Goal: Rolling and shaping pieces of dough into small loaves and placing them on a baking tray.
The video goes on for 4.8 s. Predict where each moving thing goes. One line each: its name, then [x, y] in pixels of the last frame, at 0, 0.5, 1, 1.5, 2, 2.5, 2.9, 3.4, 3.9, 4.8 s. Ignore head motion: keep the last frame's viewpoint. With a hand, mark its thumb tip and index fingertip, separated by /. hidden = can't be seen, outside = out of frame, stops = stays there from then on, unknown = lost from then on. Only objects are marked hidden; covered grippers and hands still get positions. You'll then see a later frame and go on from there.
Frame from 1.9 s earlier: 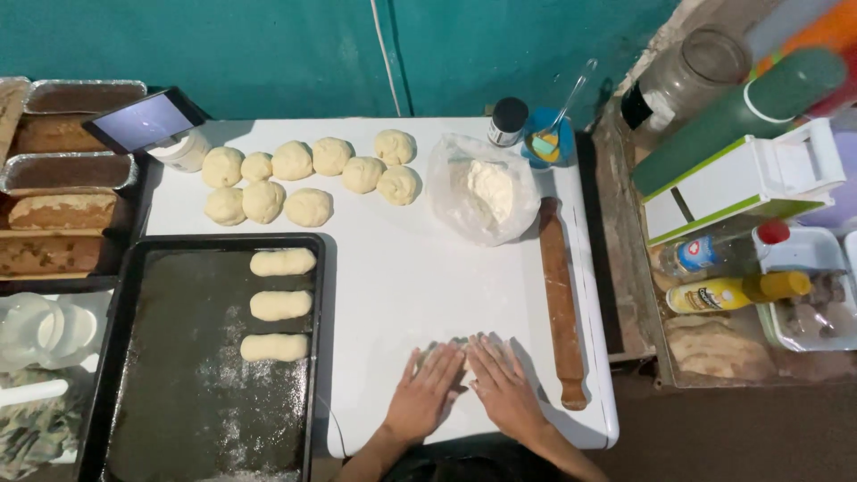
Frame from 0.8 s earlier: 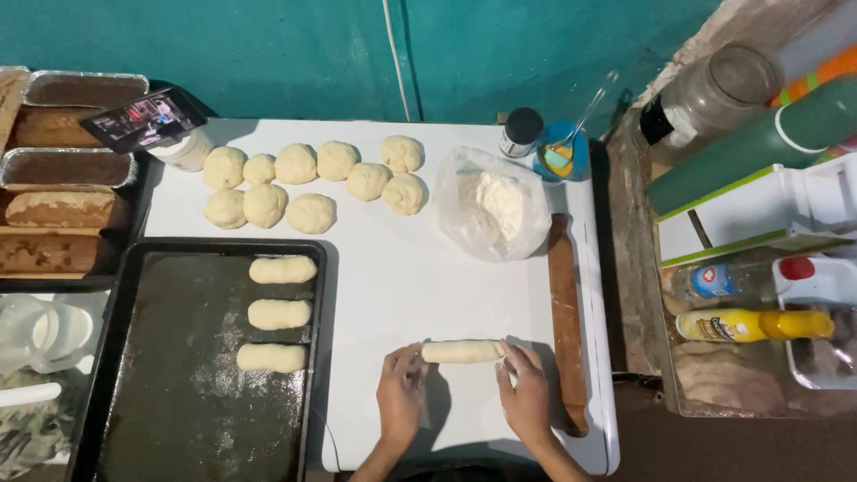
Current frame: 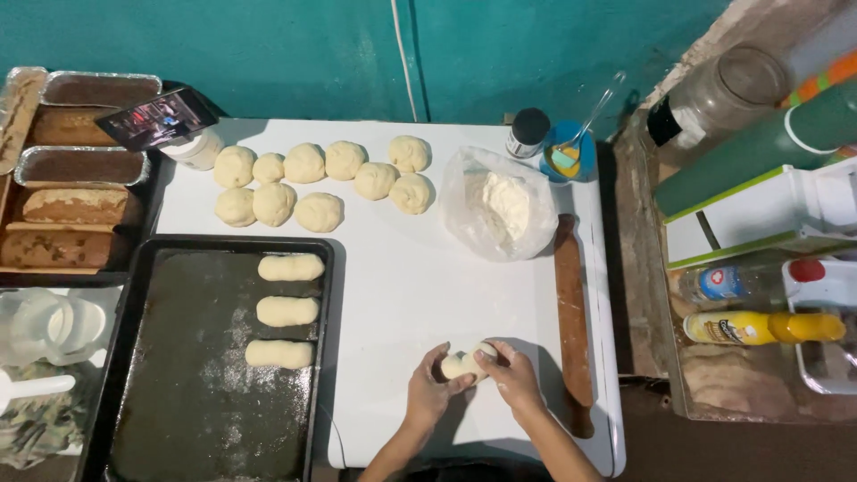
pale dough piece: [467, 363] [458, 368] [447, 381] [329, 399] [285, 394] [284, 393] [289, 392] [283, 392] stops
pale dough piece: [411, 193] [411, 193] [411, 193] [411, 193] [411, 193] [411, 193] [411, 193] [412, 193] [424, 284] [453, 314]
left hand: [471, 376]/[453, 352] [458, 375]/[449, 359] [448, 388]/[437, 369] [319, 405]/[321, 388] [281, 392]/[275, 387] [264, 392]/[235, 385] [286, 401]/[248, 377] [286, 372]/[259, 347] [341, 354]/[335, 331] [403, 385]/[407, 367]
right hand: [476, 355]/[480, 347] [470, 365]/[470, 358] [455, 381]/[453, 374] [334, 402]/[337, 384] [292, 403]/[301, 382] [299, 411]/[296, 387] [301, 411]/[297, 384] [401, 187]/[440, 175] [418, 285]/[421, 266] [437, 324]/[450, 304]

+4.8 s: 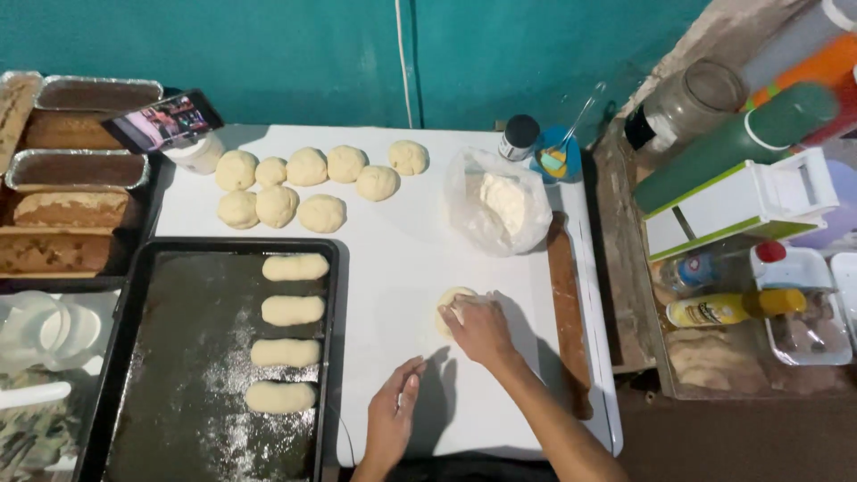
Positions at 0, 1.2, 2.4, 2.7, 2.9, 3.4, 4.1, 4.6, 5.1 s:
pale dough piece: [458, 313] [466, 331] [466, 331] [466, 331] [466, 331] [466, 331] [466, 331] [466, 331] [463, 322]
wooden rolling pin: [568, 313] [568, 313] [568, 313] [568, 313] [568, 313] [568, 313] [567, 312] [493, 358] [463, 322]
left hand: [416, 381]/[417, 365] [434, 383]/[438, 361] [449, 396]/[452, 389] [432, 403]/[435, 394] [431, 407]/[433, 400] [431, 414]/[435, 406] [443, 412]/[444, 396] [433, 376]/[452, 336] [435, 301]/[410, 281]
right hand: [443, 323]/[453, 305] [460, 400]/[475, 360] [515, 208]/[515, 199] [490, 281]/[490, 271] [487, 306]/[490, 290] [515, 261]/[520, 249] [553, 350]/[592, 325] [542, 388]/[542, 344] [494, 318]/[499, 293]

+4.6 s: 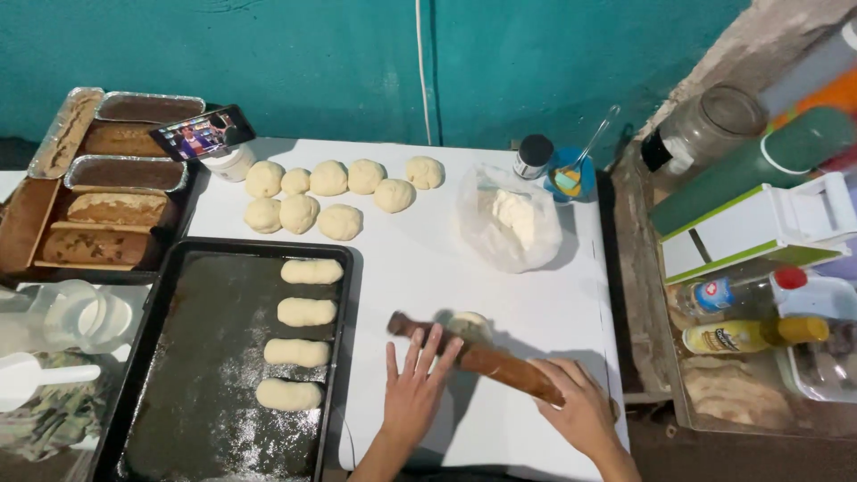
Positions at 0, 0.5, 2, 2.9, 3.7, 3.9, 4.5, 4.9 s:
wooden rolling pin: [493, 364] [466, 328] [472, 323] [474, 332] [481, 269] [474, 303] [471, 363] [474, 386]
left hand: [432, 377]/[451, 338] [438, 305]/[416, 284] [444, 325]/[424, 282] [444, 361]/[424, 319] [438, 284]/[438, 252] [434, 318]/[434, 284] [435, 383]/[415, 336] [425, 415]/[420, 379]
right hand: [539, 397]/[542, 353] [497, 325]/[502, 301] [510, 332]/[520, 301] [505, 370]/[533, 324] [512, 291]/[527, 250] [514, 321]/[522, 288] [494, 393]/[523, 340] [507, 411]/[518, 365]

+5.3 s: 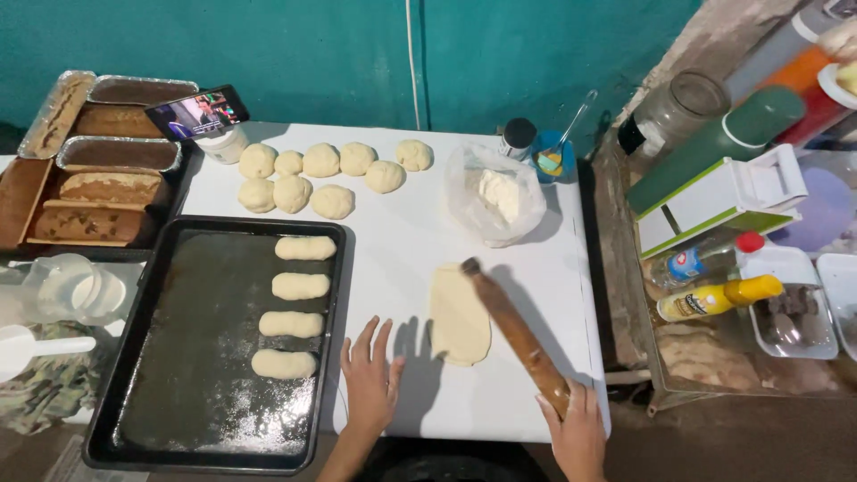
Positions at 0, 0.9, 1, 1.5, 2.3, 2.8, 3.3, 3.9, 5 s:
pale dough piece: [459, 315] [459, 315] [459, 315] [456, 308] [466, 339] [460, 297] [458, 335] stops
wooden rolling pin: [522, 341] [551, 281] stops
left hand: [401, 356]/[386, 323] [410, 317]/[404, 296] [412, 305]/[407, 284] [441, 274]/[436, 254] [449, 330]/[451, 320] [439, 337]/[446, 321] [441, 365]/[433, 353] [439, 389]/[453, 364] [457, 382]/[457, 346]
right hand: [541, 398]/[568, 379] [546, 287]/[574, 285] [553, 275]/[573, 275] [454, 273]/[462, 259] [490, 341]/[485, 333] [485, 333]/[480, 320] [473, 363]/[478, 354] [475, 370]/[467, 357] [473, 374]/[467, 343]

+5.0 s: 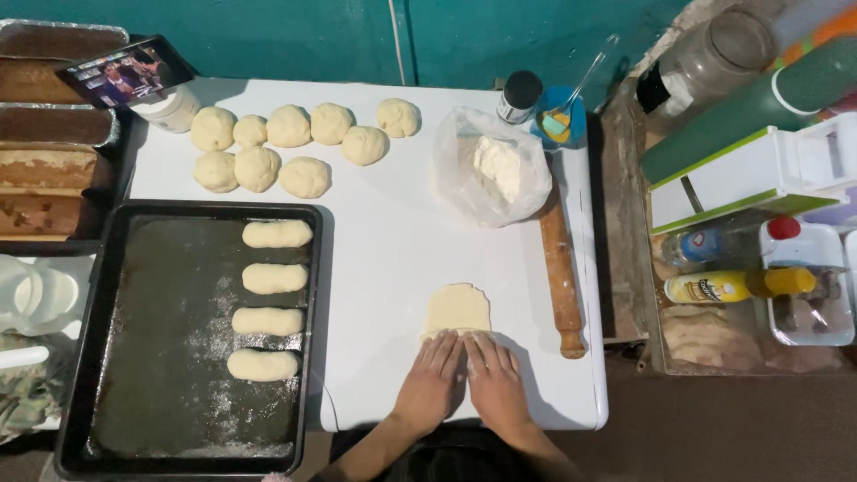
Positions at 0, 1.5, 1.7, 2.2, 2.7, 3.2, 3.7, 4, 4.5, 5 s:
pale dough piece: [458, 316] [461, 295] [459, 296] [461, 299] [460, 290] [465, 285] [466, 295] [462, 287] [466, 289] [461, 283]
left hand: [459, 376]/[458, 338] [450, 352]/[459, 308] [457, 346]/[460, 309] [440, 336]/[451, 309] [438, 293]/[432, 277] [455, 318]/[455, 288] [429, 317]/[439, 289] [447, 320]/[455, 289] [444, 304]/[452, 286] [470, 316]/[458, 273]
right hand: [475, 367]/[469, 335] [474, 339]/[476, 310] [471, 343]/[473, 312] [481, 331]/[484, 308] [483, 296]/[487, 284] [466, 319]/[472, 289] [478, 321]/[487, 292] [466, 320]/[477, 290] [481, 304]/[482, 285] [474, 313]/[472, 275]

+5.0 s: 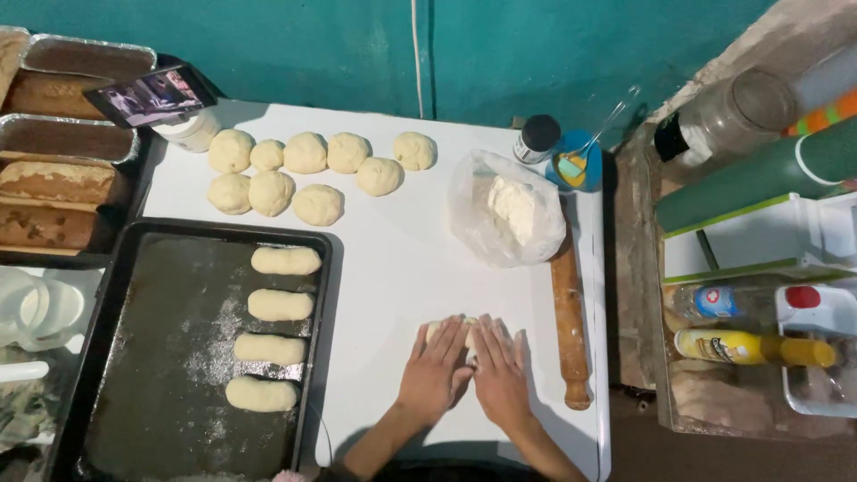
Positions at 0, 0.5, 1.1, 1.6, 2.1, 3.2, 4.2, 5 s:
pale dough piece: [465, 335] [469, 328] [469, 316] [456, 338] [443, 347] [461, 342] [464, 343] [463, 356]
left hand: [471, 371]/[462, 325] [473, 344]/[457, 297] [461, 348]/[462, 300] [442, 360]/[441, 322] [439, 357]/[435, 334] [438, 356]/[435, 332] [448, 368]/[460, 339] [468, 368]/[462, 325]
right hand: [476, 365]/[477, 327] [480, 340]/[488, 302] [471, 340]/[481, 299] [478, 332]/[479, 323] [442, 355]/[443, 341] [479, 355]/[486, 333] [478, 362]/[477, 332] [470, 369]/[472, 325]

